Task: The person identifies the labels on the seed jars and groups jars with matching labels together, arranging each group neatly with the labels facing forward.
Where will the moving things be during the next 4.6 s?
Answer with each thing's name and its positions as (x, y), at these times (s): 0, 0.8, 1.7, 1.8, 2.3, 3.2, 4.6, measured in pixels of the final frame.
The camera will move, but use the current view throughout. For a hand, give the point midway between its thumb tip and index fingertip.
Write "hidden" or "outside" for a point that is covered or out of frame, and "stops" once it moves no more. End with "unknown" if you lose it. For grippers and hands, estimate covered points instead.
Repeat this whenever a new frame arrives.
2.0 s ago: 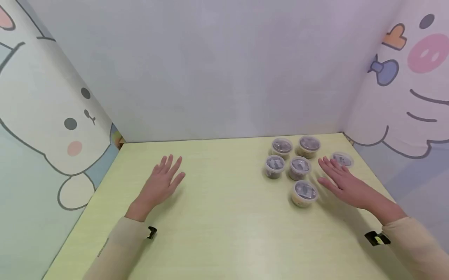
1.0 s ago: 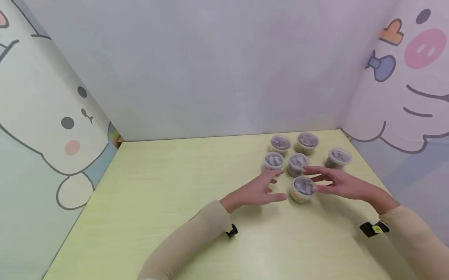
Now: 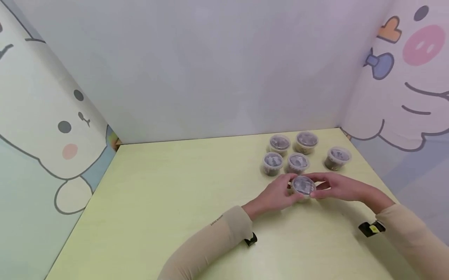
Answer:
seed jar with orange label: (302, 188) (302, 188) (282, 174) (277, 170) (258, 161) (243, 162) (236, 160)
left hand: (305, 188) (303, 187) (283, 169) (277, 164) (254, 150) (239, 151) (233, 156)
right hand: (310, 188) (310, 188) (291, 169) (285, 163) (268, 152) (252, 154) (243, 155)

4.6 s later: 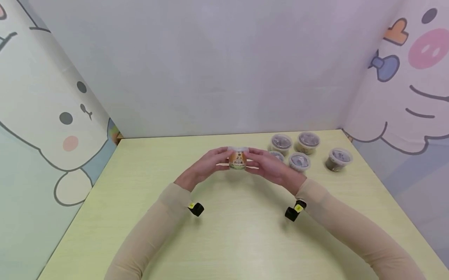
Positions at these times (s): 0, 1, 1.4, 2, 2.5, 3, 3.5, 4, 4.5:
seed jar with orange label: (238, 158) (231, 158) (225, 161) (207, 154) (197, 150) (195, 150) (195, 149) stops
left hand: (235, 154) (228, 154) (221, 158) (202, 150) (191, 145) (189, 144) (188, 142) stops
right hand: (244, 153) (238, 152) (231, 155) (211, 151) (201, 146) (199, 146) (197, 145) stops

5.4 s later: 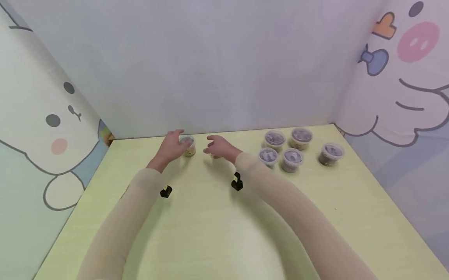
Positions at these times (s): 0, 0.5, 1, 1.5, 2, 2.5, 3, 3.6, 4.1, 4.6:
seed jar with purple label: (268, 157) (268, 157) (268, 157) (268, 159) (268, 160) (267, 160) (267, 160) (263, 159) (247, 158) (235, 162)
left hand: (185, 136) (218, 144) (245, 155) (263, 158) (264, 159) (264, 158) (264, 158) (260, 158) (244, 157) (230, 159)
right hand: (205, 145) (239, 143) (268, 152) (275, 158) (275, 158) (274, 158) (274, 158) (271, 156) (255, 154) (242, 156)

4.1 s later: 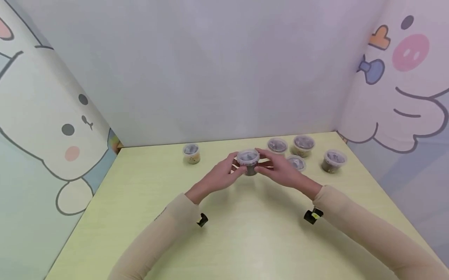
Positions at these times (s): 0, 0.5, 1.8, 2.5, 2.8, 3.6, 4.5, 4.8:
seed jar with purple label: (248, 162) (237, 165) stops
left hand: (245, 162) (232, 164) (225, 162) (228, 162) (234, 163) (230, 160) stops
right hand: (256, 160) (244, 161) stops

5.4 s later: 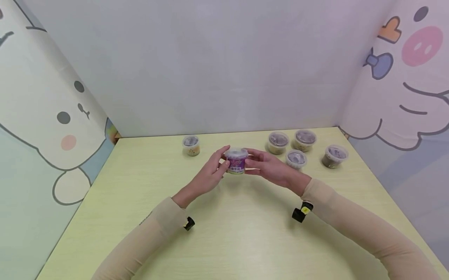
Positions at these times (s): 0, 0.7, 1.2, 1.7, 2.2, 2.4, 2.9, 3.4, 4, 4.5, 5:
seed jar with purple label: (236, 161) (235, 163) (232, 164) (223, 164) (204, 170) (198, 174) (188, 181) stops
left hand: (230, 155) (229, 162) (226, 163) (217, 166) (199, 172) (193, 175) (182, 179) (178, 179) stops
right hand: (244, 157) (242, 158) (238, 158) (230, 159) (210, 166) (204, 170) (192, 176) (188, 177) stops

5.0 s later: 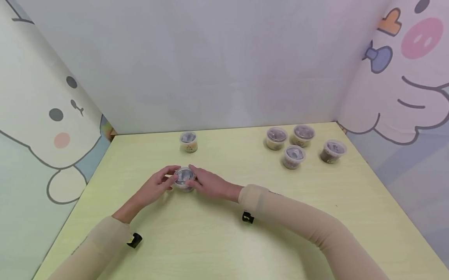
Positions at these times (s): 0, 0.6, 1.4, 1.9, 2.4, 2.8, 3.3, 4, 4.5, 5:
left hand: (177, 174) (182, 168) (229, 160) (262, 155) (287, 157) (293, 155) (294, 154) (293, 155) (291, 157) (285, 153)
right hand: (186, 175) (196, 172) (252, 149) (289, 147) (299, 149) (302, 149) (302, 152) (303, 154) (300, 156) (293, 154)

